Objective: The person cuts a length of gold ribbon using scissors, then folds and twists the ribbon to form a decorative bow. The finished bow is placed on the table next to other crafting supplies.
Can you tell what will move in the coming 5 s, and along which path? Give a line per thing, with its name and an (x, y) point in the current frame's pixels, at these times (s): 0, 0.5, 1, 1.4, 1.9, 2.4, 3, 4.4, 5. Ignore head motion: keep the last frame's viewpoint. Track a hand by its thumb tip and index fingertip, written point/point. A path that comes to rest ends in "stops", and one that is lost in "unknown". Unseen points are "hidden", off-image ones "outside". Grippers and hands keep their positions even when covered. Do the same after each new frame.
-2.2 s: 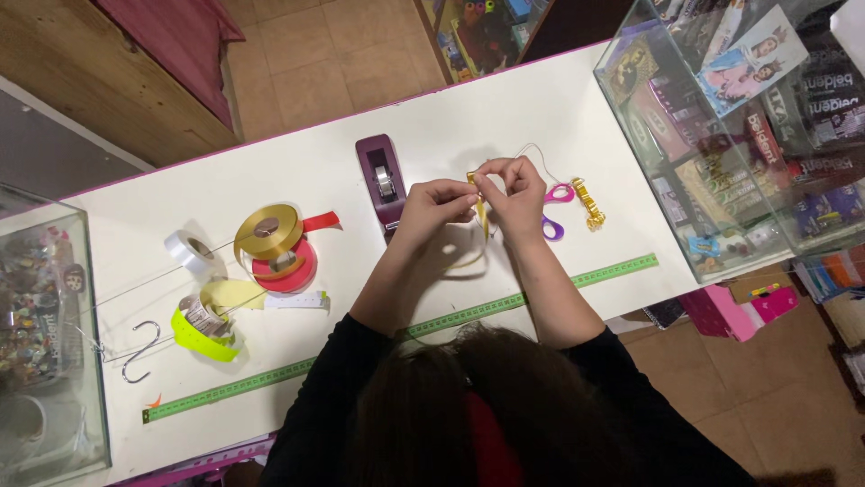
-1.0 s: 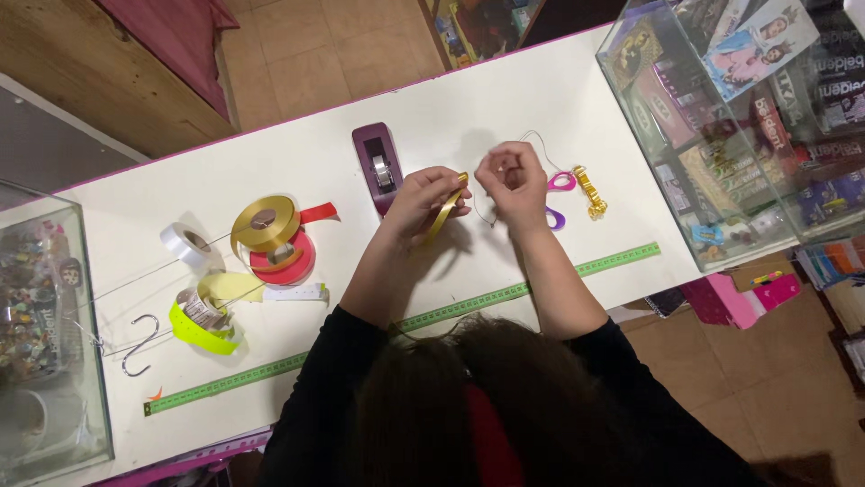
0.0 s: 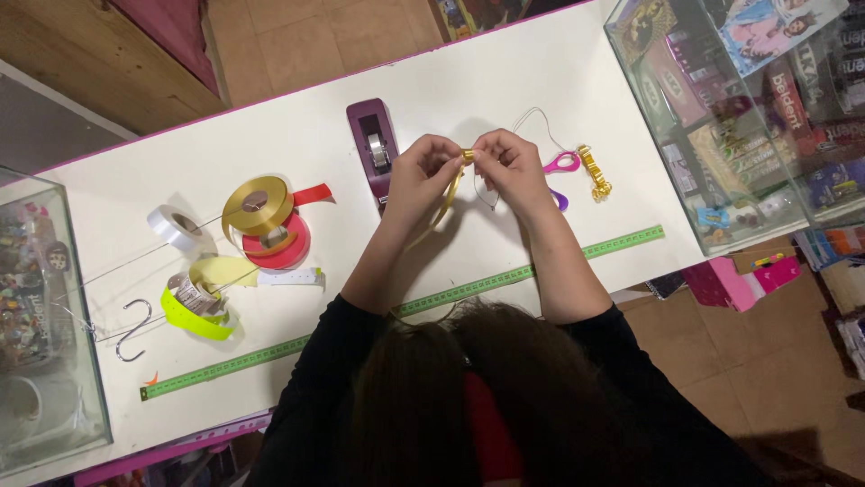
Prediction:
right hand: (472, 155)/(473, 152) (471, 150)/(472, 149) (466, 151)/(465, 149) (463, 153)/(464, 149) (482, 149)/(485, 141) (462, 173)/(467, 154) (474, 152)/(472, 153) (468, 159)/(497, 152) (466, 162)/(489, 155)

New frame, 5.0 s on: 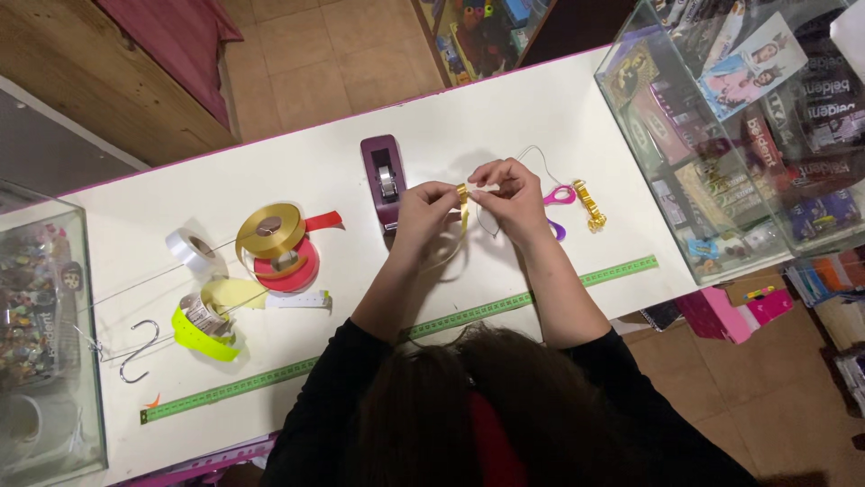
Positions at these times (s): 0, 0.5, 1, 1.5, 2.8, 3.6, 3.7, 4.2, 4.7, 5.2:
gold ribbon strip: (464, 199) (468, 196) (470, 190) (468, 198) (469, 196) (465, 202) (464, 200) (445, 192) (461, 183) (462, 179)
left hand: (463, 194)/(463, 192) (464, 195)/(468, 190) (468, 196)/(469, 190) (465, 202)/(465, 197) (464, 197)/(464, 186) (461, 197)/(462, 192) (461, 195)/(461, 192) (441, 175)/(443, 175) (459, 186)/(462, 185) (455, 186)/(458, 182)
right hand: (468, 192)/(490, 186) (472, 193)/(470, 194) (476, 188)/(476, 186) (470, 192)/(472, 192) (472, 195)/(477, 192) (470, 198)/(492, 196) (471, 196)/(493, 196) (464, 189)/(449, 184) (463, 190)/(471, 177) (466, 186)/(487, 182)

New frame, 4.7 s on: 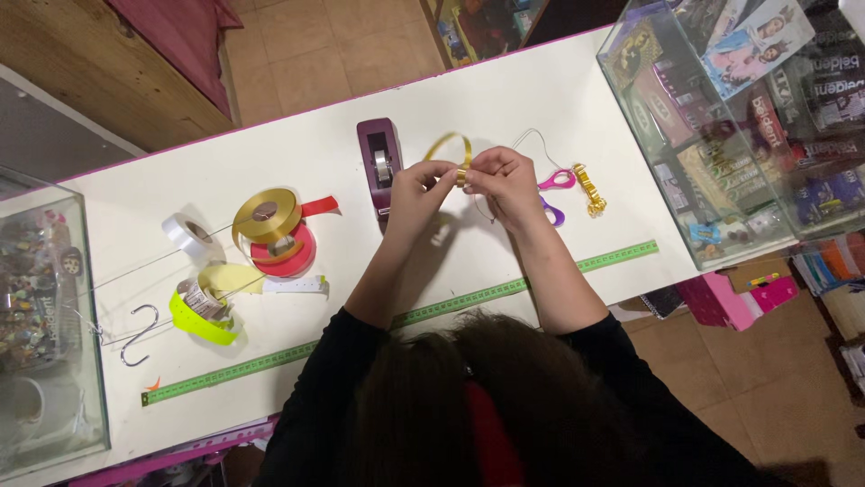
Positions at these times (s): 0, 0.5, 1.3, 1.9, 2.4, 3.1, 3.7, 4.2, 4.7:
right hand: (463, 174)/(471, 162) (466, 171)/(487, 166) (467, 172)/(491, 164) (465, 175)/(483, 160) (465, 175)/(480, 162) (465, 175)/(488, 171) (449, 180)/(463, 164) stops

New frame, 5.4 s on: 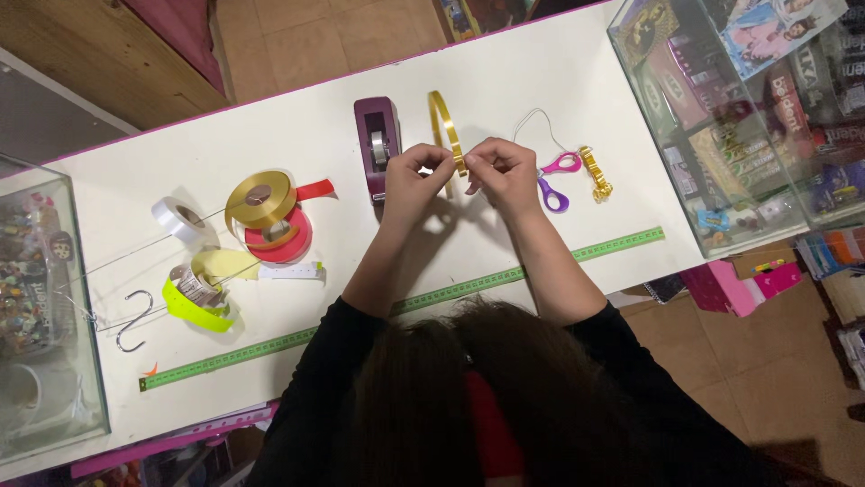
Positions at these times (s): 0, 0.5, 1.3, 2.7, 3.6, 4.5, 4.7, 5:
gold ribbon strip: (457, 153) (457, 153) (474, 170) (455, 170) stops
left hand: (458, 158)/(454, 157) (457, 162)/(454, 161) (470, 183)/(470, 184) (449, 164)/(448, 163) stops
right hand: (468, 157)/(467, 159) (469, 152)/(466, 148) (468, 158)/(486, 140) (459, 163)/(467, 147) (458, 159)/(474, 157) (461, 158)/(482, 150) stops

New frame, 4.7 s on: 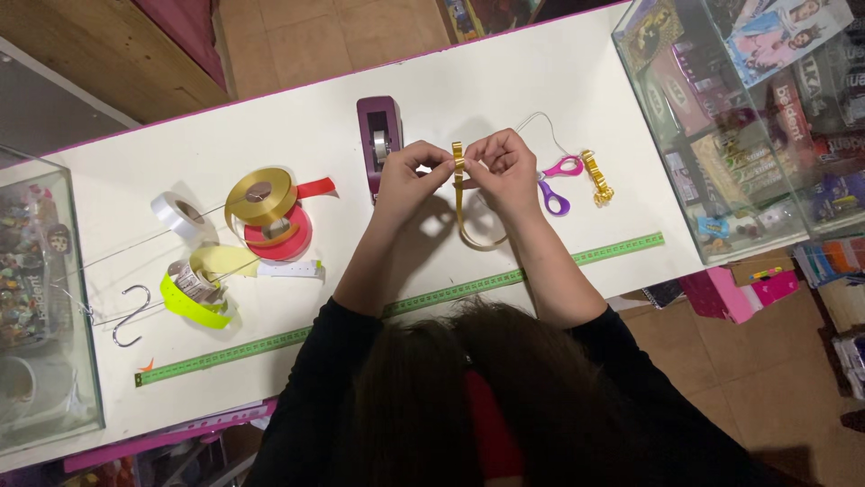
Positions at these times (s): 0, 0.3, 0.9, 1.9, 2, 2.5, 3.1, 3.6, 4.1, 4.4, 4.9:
gold ribbon strip: (458, 166) (462, 168) (446, 151) (460, 157) (457, 156) (456, 153) (456, 150) (454, 151) (454, 155) (454, 151) (463, 157)
left hand: (453, 164)/(453, 160) (455, 167)/(455, 162) (441, 149)/(442, 148) (459, 165)/(459, 163) (456, 162)/(456, 159) (452, 159)/(451, 156) (448, 155)/(449, 152) (448, 154)/(448, 154) (452, 157)/(453, 154) (450, 156)/(451, 155) (456, 162)/(454, 161)
right hand: (462, 160)/(485, 154) (461, 161)/(486, 156) (481, 143)/(495, 140) (460, 164)/(470, 144) (460, 165)/(474, 140) (464, 162)/(480, 143) (463, 159)/(469, 138) (463, 164)/(464, 140) (462, 169)/(459, 142) (466, 156)/(463, 137) (468, 158)/(485, 128)

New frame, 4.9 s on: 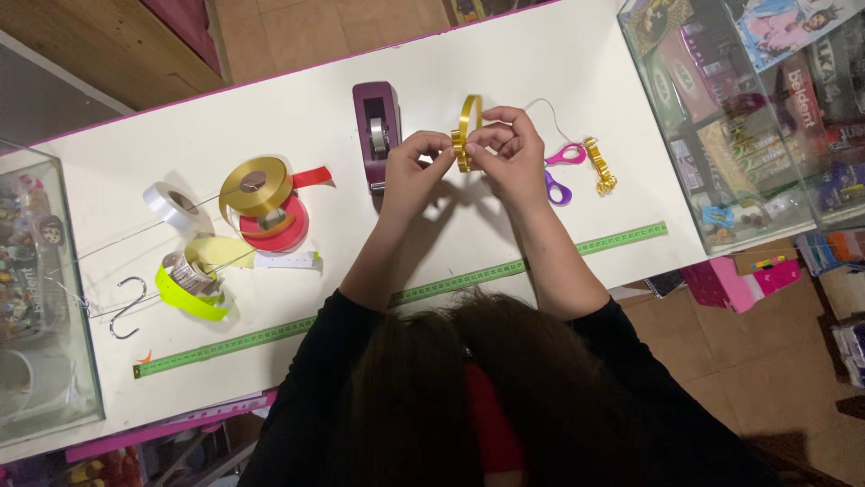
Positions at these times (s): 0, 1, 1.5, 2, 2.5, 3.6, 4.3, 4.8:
gold ribbon strip: (462, 145) (459, 146) (479, 163) (464, 152) (456, 152) stops
left hand: (455, 150)/(453, 149) (454, 153)/(455, 144) (474, 171)/(474, 167) (460, 157)/(459, 151) (450, 153)/(449, 146) (453, 155)/(450, 145) (454, 157)/(450, 148) (448, 151)/(447, 145)
right hand: (468, 146)/(485, 114) (464, 152)/(477, 131) (468, 136)/(472, 114) (468, 140)/(475, 132) (453, 151)/(459, 140) (459, 153)/(462, 148) (456, 151)/(461, 147) (456, 146)/(455, 145)

